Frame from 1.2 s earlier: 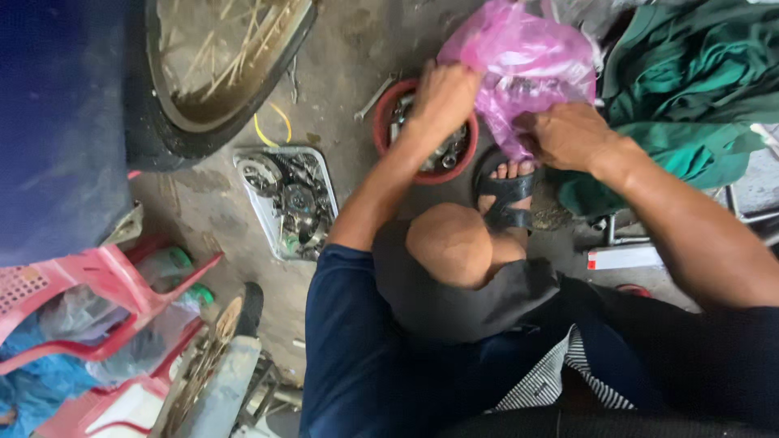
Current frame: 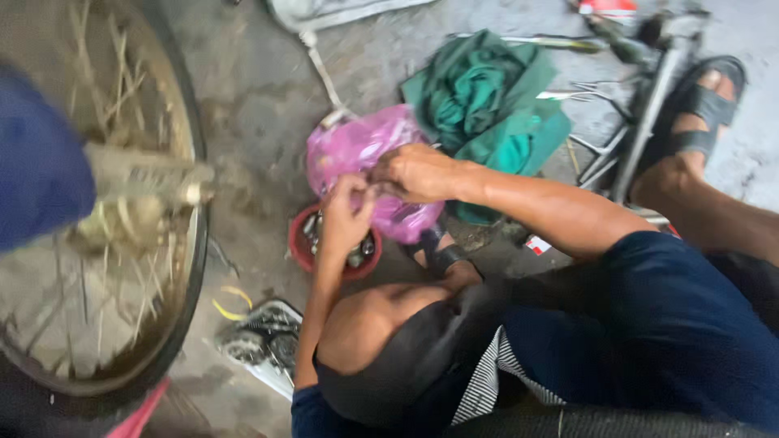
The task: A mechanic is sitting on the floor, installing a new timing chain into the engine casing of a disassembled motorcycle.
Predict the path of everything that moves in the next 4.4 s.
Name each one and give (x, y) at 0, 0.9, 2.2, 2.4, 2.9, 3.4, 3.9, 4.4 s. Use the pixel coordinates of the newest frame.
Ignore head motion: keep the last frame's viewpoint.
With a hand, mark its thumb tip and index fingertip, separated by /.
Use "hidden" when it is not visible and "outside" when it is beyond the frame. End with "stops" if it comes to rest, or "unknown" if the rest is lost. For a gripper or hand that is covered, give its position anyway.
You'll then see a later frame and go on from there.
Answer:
pink plastic bag: (365, 152) (393, 181) stops
small clear plastic parts packet: hidden (397, 82) (380, 119) (394, 105) (430, 79) (430, 83) (437, 78) (456, 27)
dark-handled screwdriver: (560, 44) (525, 72) (555, 123) stops
left hand: (377, 194)/(367, 188) (394, 69)/(393, 58) (383, 91)/(389, 102) (389, 64)/(396, 79) (432, 38)/(426, 37) (450, 29)/(443, 41) outside/(419, 25) (453, 47)/(435, 36)
right hand: (383, 190)/(381, 192) (537, 97)/(551, 80) (389, 127)/(405, 127) (399, 108)/(427, 119) (443, 75)/(457, 78) (434, 84)/(463, 80) (441, 53)/(462, 77) (491, 28)/(488, 43)

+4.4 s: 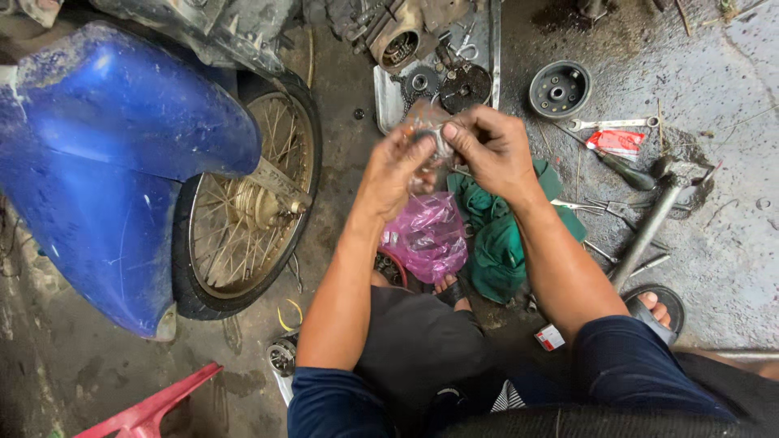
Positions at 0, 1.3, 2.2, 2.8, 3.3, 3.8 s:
small clear plastic parts packet: (431, 136) (445, 149) (442, 162) (443, 151) (458, 148) (449, 138)
left hand: (427, 144)/(428, 140) (447, 174)/(441, 188) (436, 187)/(427, 199) (439, 171)/(435, 188) (446, 161)/(451, 182) (439, 160)/(445, 159)
right hand: (442, 138)/(446, 145) (464, 152)/(463, 128) (463, 157)/(462, 151) (465, 163)/(468, 149) (484, 152)/(480, 147) (468, 154)/(471, 147)

